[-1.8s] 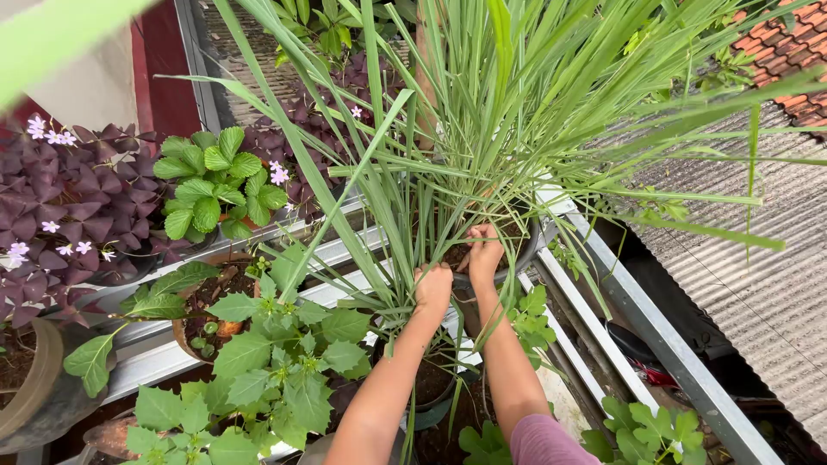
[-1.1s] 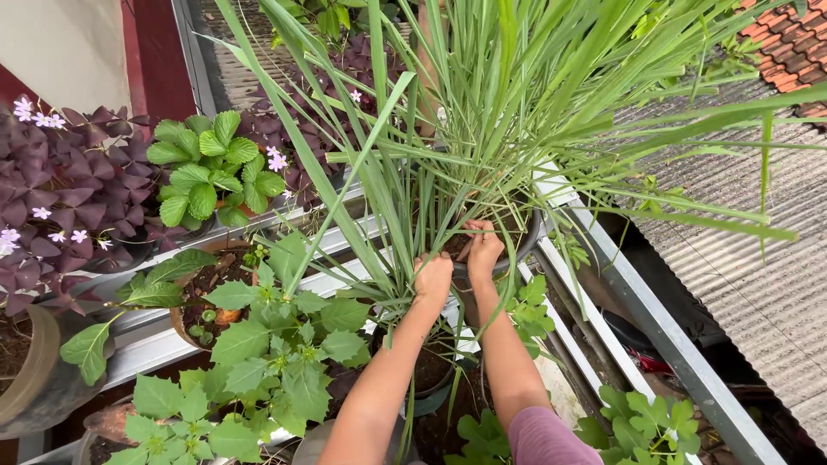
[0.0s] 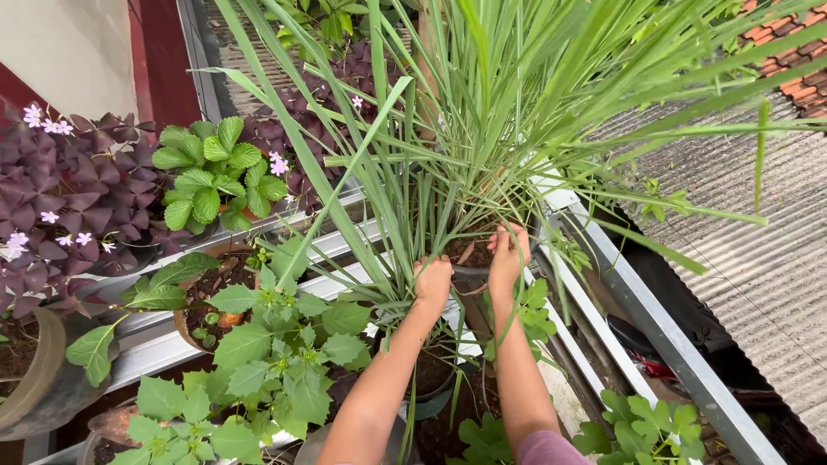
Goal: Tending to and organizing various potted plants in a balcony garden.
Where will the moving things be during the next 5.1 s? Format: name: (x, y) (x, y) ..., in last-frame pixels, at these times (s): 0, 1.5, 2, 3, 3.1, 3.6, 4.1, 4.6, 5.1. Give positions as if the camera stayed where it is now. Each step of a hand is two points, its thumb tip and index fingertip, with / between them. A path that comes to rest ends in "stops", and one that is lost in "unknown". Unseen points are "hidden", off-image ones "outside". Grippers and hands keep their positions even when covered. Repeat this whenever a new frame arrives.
dry tan lemongrass leaf: (517, 245) (433, 421) outside outside outside outside outside outside hidden
left hand: (444, 269)/(440, 265) (418, 392)/(431, 399) outside/(291, 464) outside outside outside outside outside outside
right hand: (504, 227)/(501, 225) outside outside outside outside outside outside outside outside/(253, 447)

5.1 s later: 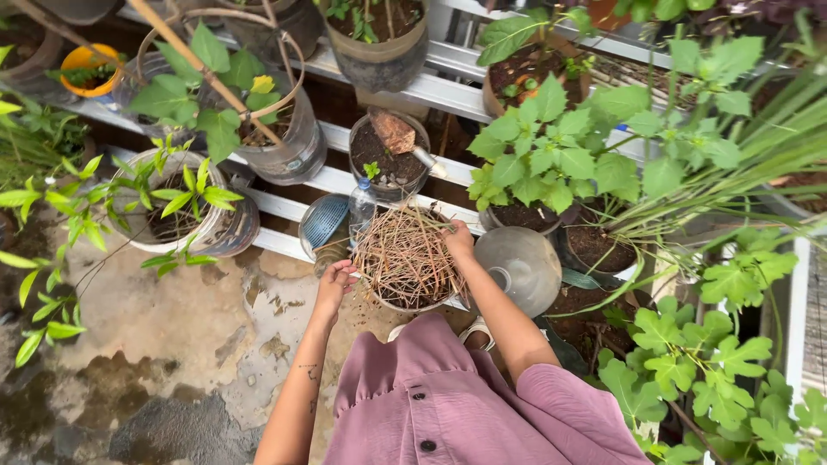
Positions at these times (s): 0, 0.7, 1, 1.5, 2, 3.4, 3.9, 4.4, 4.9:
left hand: (347, 269)/(352, 260) (501, 229)/(500, 241) (634, 272)/(634, 277) outside outside outside stops
right hand: (441, 227)/(451, 220) (642, 250)/(640, 232) (796, 302)/(794, 285) outside (816, 311)/(818, 300) outside outside outside outside

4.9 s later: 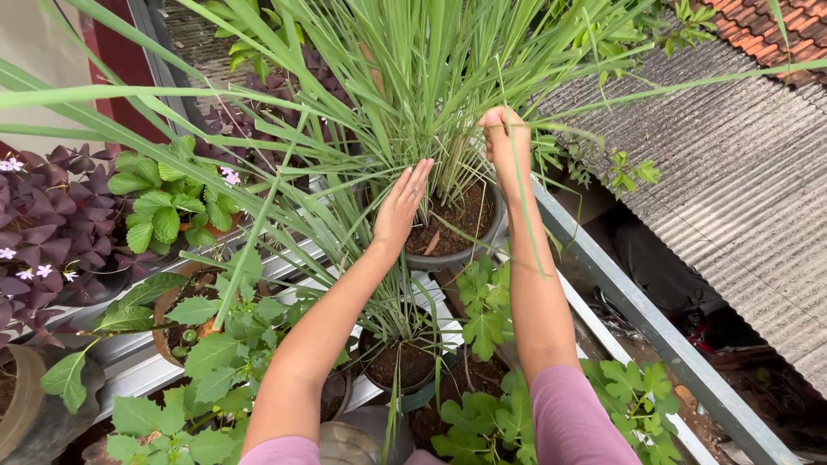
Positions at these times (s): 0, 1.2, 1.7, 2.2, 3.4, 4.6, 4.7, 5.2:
right hand: (488, 112)/(483, 126) (467, 144)/(461, 153) (496, 180)/(488, 192) (557, 174)/(550, 194) (446, 198)/(444, 192) (445, 181)/(449, 171) (446, 180)/(449, 177) (447, 182)/(452, 183)

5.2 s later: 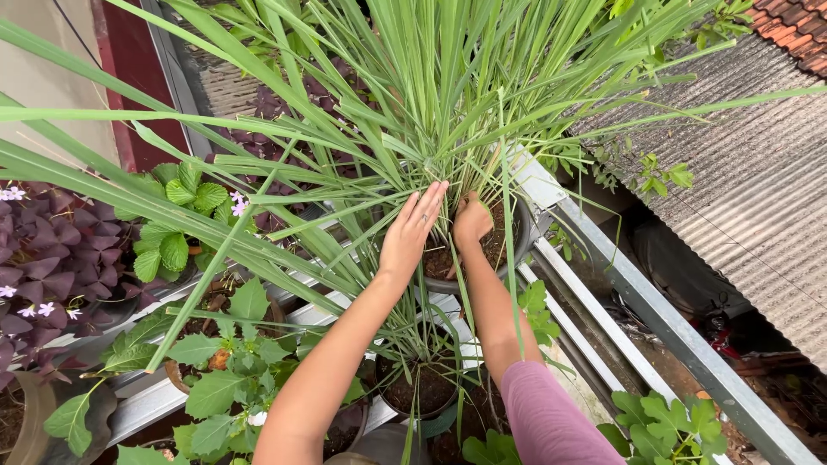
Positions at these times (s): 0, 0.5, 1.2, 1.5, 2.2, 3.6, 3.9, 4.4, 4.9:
thin dry lemongrass strand: hidden (463, 214) (488, 246) (484, 277) (521, 398) outside outside outside outside
left hand: (420, 225)/(442, 189) (417, 226)/(438, 191) (420, 228)/(442, 192) (435, 239)/(448, 202) (487, 438)/(485, 392) outside outside outside outside
right hand: (463, 200)/(468, 201) (462, 201)/(466, 206) (485, 231)/(479, 233) (483, 276)/(476, 278) (521, 399)/(511, 400) outside outside outside outside

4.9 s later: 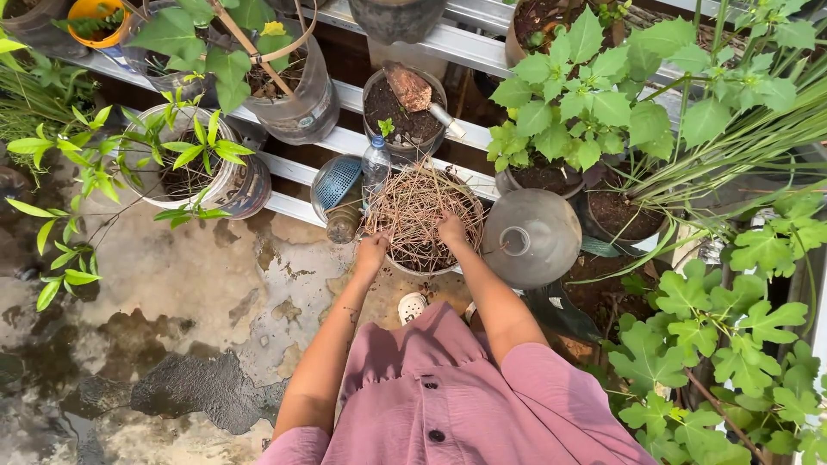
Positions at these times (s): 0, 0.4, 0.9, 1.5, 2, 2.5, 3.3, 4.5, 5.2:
left hand: (389, 231)/(391, 228) (405, 192)/(411, 194) (437, 182)/(434, 164) (462, 203)/(466, 185) (671, 252)/(682, 245) outside outside outside outside
right hand: (438, 218)/(441, 207) (454, 230)/(448, 222) (484, 254)/(478, 247) (535, 240)/(529, 228) outside outside outside outside outside

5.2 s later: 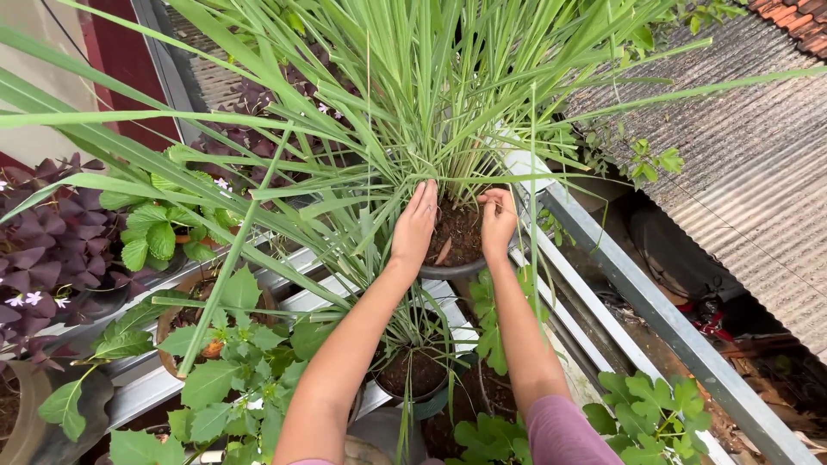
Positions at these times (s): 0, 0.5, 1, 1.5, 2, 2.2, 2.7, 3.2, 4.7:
long yellow-brown lemongrass leaf: (514, 239) (509, 284) (417, 293) (428, 277) (410, 297) (407, 304) (407, 303) (413, 290) (485, 341)
left hand: (425, 225)/(436, 192) (423, 224)/(435, 191) (426, 229)/(435, 196) (424, 226)/(436, 192) (423, 224)/(434, 190) (424, 225)/(433, 191) (423, 224)/(434, 191) (423, 225)/(435, 193) (460, 306)/(477, 301)
right hand: (491, 197)/(487, 192) (465, 197)/(459, 185) (459, 175)/(464, 166) (460, 166)/(464, 169) (466, 200)/(464, 199) (470, 205)/(466, 194) (471, 203)/(466, 197) (468, 203)/(472, 206) (480, 359)/(491, 353)

